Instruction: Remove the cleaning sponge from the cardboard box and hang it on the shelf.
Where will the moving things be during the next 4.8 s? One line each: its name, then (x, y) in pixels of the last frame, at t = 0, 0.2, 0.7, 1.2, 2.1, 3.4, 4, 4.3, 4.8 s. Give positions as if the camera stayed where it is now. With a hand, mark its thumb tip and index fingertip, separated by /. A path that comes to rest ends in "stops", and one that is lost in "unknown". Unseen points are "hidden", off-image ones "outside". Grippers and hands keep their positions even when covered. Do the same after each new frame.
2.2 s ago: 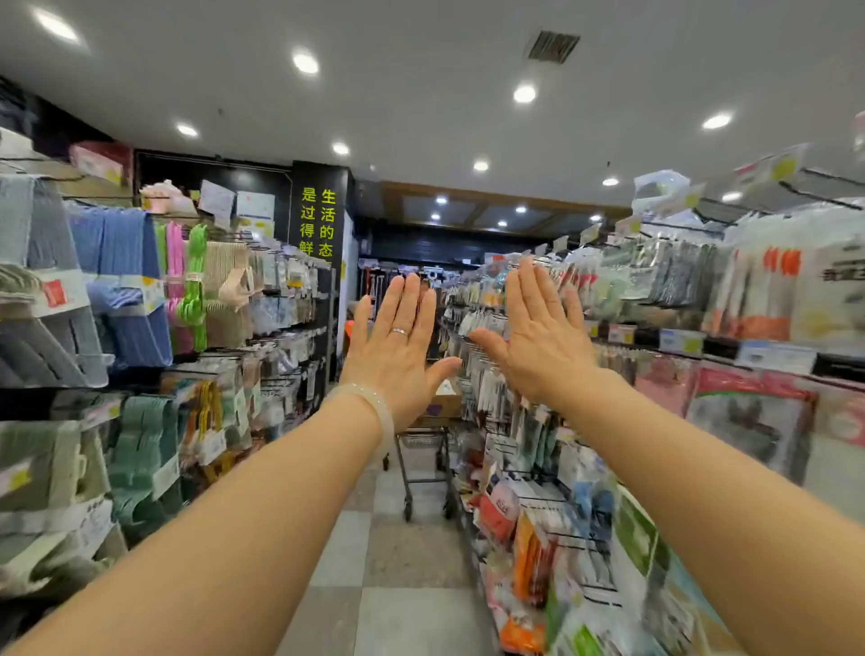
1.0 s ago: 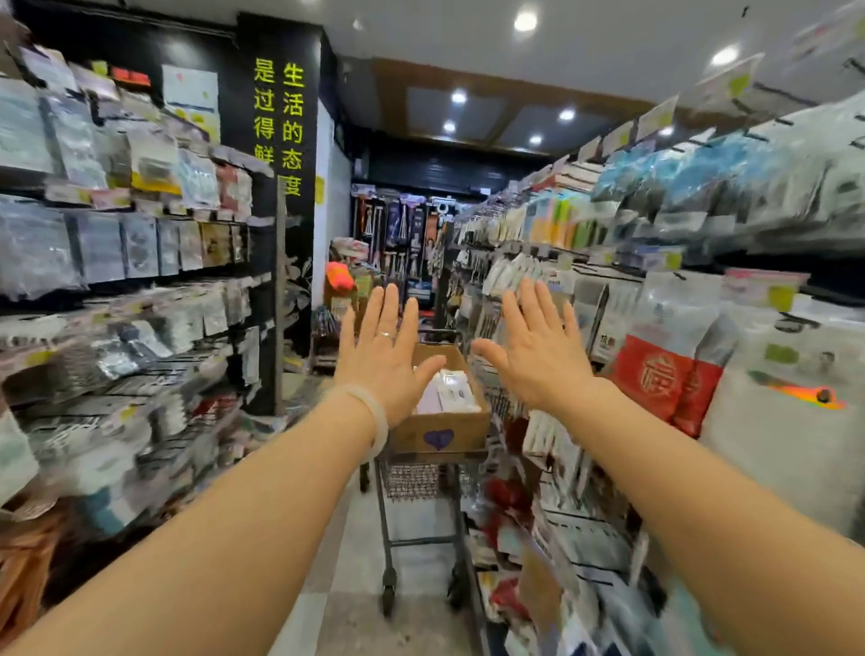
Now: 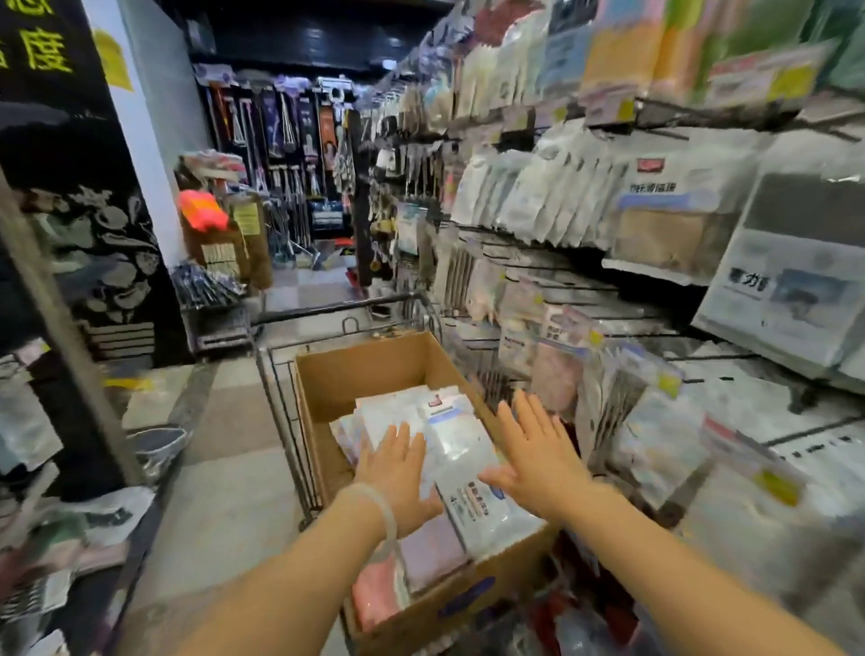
purple cleaning sponge pack: (453, 530) (453, 530) (439, 509) (443, 474) (493, 248) (628, 66) outside outside outside
purple cleaning sponge pack: hidden hidden hidden hidden hidden (568, 119) (576, 111) (605, 100) (614, 81)
left hand: (443, 495)/(420, 424) (439, 486)/(418, 425) (450, 512)/(438, 490) (446, 474)/(444, 455) (495, 265)/(502, 265) (571, 95)/(575, 131) (545, 77)/(547, 109) (575, 58)/(575, 89) (583, 40)/(585, 72)
right hand: (475, 464)/(501, 392) (463, 469)/(494, 413) (455, 507)/(486, 442) (465, 479)/(516, 429) (511, 274)/(538, 252) (659, 60)/outside outside outside outside

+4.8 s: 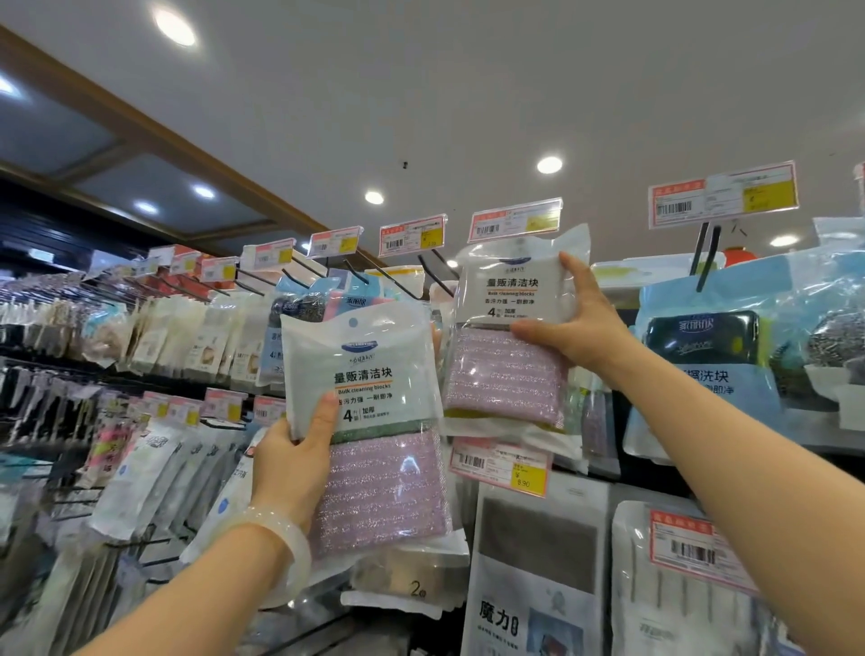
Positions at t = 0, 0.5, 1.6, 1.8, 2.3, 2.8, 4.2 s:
purple cleaning sponge pack: (511, 345) (511, 359) (511, 362) (516, 371) (542, 378) (556, 385) hidden
purple cleaning sponge pack: (370, 436) (372, 436) (365, 426) (367, 426) (390, 407) (424, 407) (525, 342)
left hand: (334, 390)/(332, 413) (336, 391)/(333, 409) (331, 380)/(329, 405) (334, 380)/(330, 407) (357, 363)/(355, 383) (383, 354)/(390, 371) (511, 346)/(472, 292)
right hand: (508, 328)/(552, 251) (506, 340)/(549, 266) (510, 333)/(559, 274) (518, 337)/(564, 284) (546, 364)/(564, 324) (539, 363)/(559, 359) (528, 300)/(566, 238)

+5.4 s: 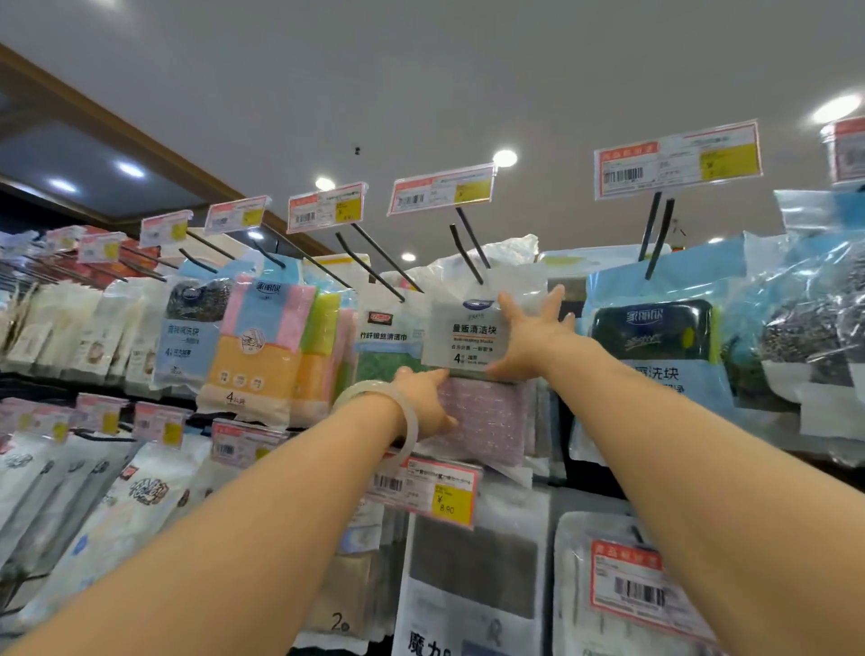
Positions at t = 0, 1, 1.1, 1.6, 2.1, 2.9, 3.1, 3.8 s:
purple cleaning sponge pack: (480, 372) hidden hidden hidden hidden (491, 407) (491, 407) hidden
purple cleaning sponge pack: hidden hidden hidden hidden hidden outside outside (461, 343)
left hand: (458, 421)/(448, 363) outside unknown
right hand: (489, 371)/(499, 292) outside unknown

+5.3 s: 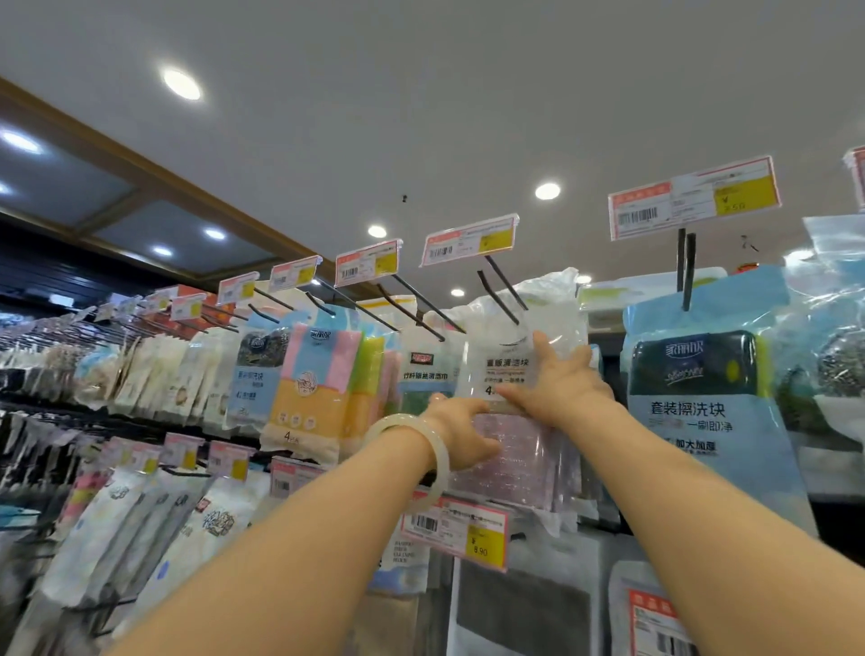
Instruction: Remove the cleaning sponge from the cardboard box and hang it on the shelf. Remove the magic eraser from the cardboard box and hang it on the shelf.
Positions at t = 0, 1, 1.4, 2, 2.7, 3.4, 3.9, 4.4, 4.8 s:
left hand: (499, 441)/(488, 398) outside unknown
right hand: (497, 389)/(534, 341) outside unknown

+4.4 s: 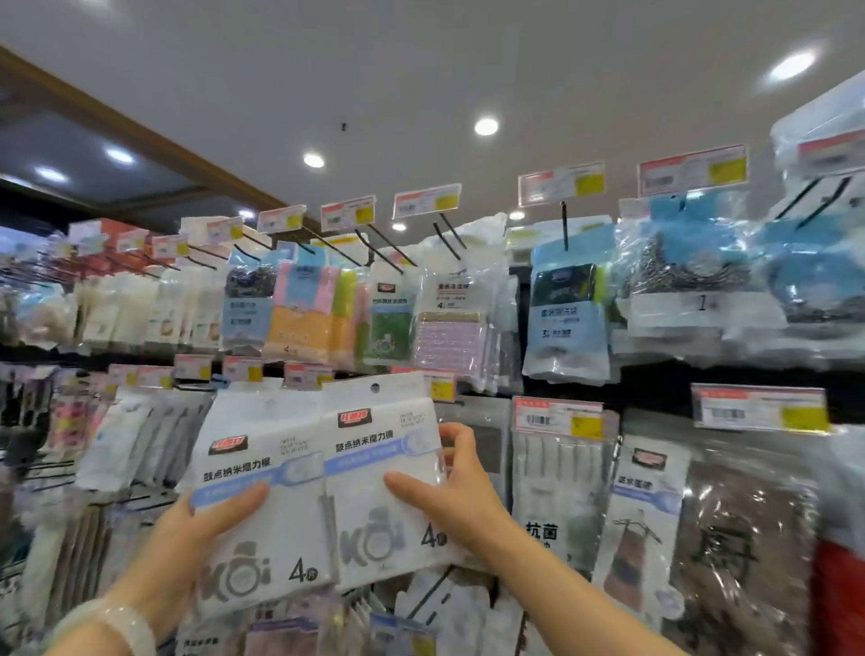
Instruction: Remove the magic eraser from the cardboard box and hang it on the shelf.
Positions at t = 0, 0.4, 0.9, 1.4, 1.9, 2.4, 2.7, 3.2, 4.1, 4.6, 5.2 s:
white magic eraser pack: (264, 500) (479, 468) (863, 482) outside outside outside outside outside outside outside outside
white magic eraser pack: (388, 480) (577, 459) outside outside outside outside outside outside hidden hidden hidden
left hand: (261, 496)/(272, 478) (440, 459)/(444, 442) (836, 490)/(759, 446) outside outside outside outside outside outside outside outside
right hand: (388, 473)/(427, 433) (584, 451)/(626, 401) outside outside outside outside outside outside outside outside outside

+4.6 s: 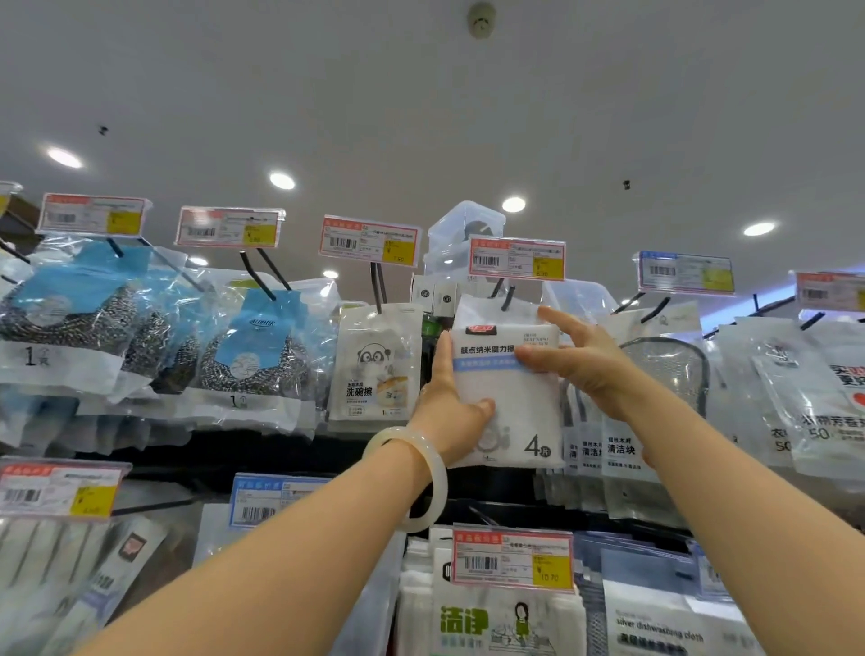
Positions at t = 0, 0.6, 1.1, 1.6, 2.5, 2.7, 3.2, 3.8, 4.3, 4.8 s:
white magic eraser pack: (506, 383) (482, 389) hidden hidden hidden hidden hidden hidden hidden (395, 393)
white magic eraser pack: hidden hidden hidden hidden hidden hidden hidden hidden outside (174, 589)
white magic eraser pack: hidden hidden hidden hidden hidden hidden hidden outside outside (336, 638)
left hand: (490, 398)/(442, 326) (469, 432)/(460, 384) unknown
right hand: (511, 354)/(531, 307) (491, 413)/(500, 383) unknown

